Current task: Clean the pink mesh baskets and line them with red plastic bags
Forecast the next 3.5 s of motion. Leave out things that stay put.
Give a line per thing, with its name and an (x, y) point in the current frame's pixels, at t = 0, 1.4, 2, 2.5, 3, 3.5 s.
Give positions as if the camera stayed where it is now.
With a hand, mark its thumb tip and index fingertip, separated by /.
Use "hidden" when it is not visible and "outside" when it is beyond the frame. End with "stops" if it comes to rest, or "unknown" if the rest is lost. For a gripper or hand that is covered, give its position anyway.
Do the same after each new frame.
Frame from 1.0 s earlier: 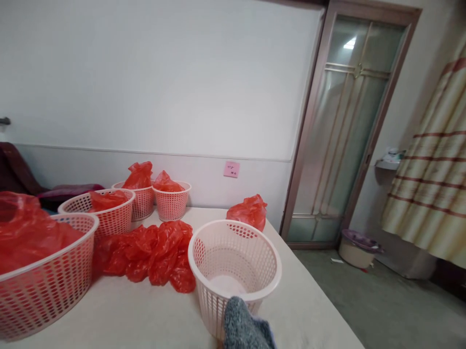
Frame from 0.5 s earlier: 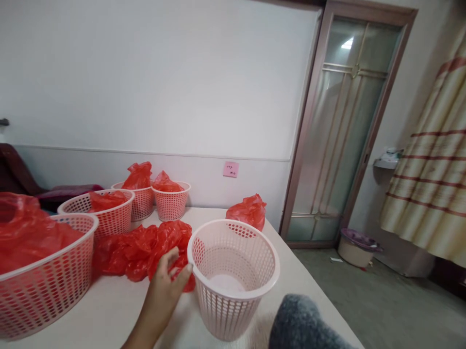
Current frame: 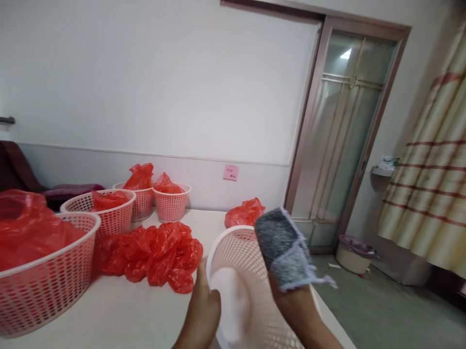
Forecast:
pink mesh basket: (251, 296) (256, 312) (237, 308) (226, 292) (224, 295) (237, 304)
gray-blue cleaning cloth: (285, 250) (278, 255) (265, 251) (291, 295) (289, 287) (286, 277)
left hand: (209, 293)/(207, 254) (218, 308)/(214, 281) (194, 296)/(198, 276) (185, 311)/(181, 295) (194, 334)/(192, 316) (195, 311)/(196, 297)
right hand: (272, 269)/(265, 258) (290, 273)/(282, 245) (280, 266)/(271, 239) (288, 298)/(284, 284) (283, 294)/(284, 281) (292, 288)/(291, 265)

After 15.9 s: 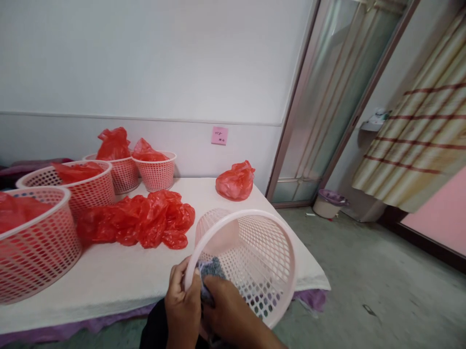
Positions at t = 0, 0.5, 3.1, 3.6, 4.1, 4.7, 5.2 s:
pink mesh basket: (244, 267) (242, 269) hidden (236, 282) (236, 280) (240, 281) (241, 277)
gray-blue cleaning cloth: (210, 274) (223, 278) (221, 261) (211, 264) (216, 277) (224, 297) (224, 298)
right hand: (210, 301)/(203, 294) (239, 292)/(228, 285) (225, 275)/(218, 268) (204, 264)/(200, 258) unknown

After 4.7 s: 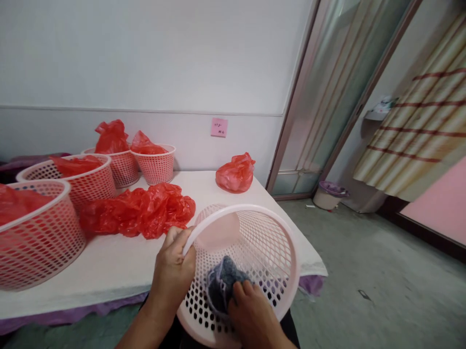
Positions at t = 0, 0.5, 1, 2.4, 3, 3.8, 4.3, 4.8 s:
pink mesh basket: (239, 267) (240, 263) (240, 258) (250, 270) (250, 268) (242, 267) (247, 258) (252, 274)
gray-blue cleaning cloth: (224, 283) (224, 284) (204, 266) hidden (221, 283) (219, 290) (212, 266) (235, 263)
left hand: (192, 242)/(202, 229) (202, 228)/(206, 221) (205, 295)/(202, 285) (201, 287)/(202, 275) (198, 275)/(201, 266) (192, 243)/(195, 238) (202, 277)/(205, 271) (202, 279)/(207, 273)
right hand: (227, 311)/(230, 311) (218, 317)/(220, 307) (204, 309)/(195, 291) unknown

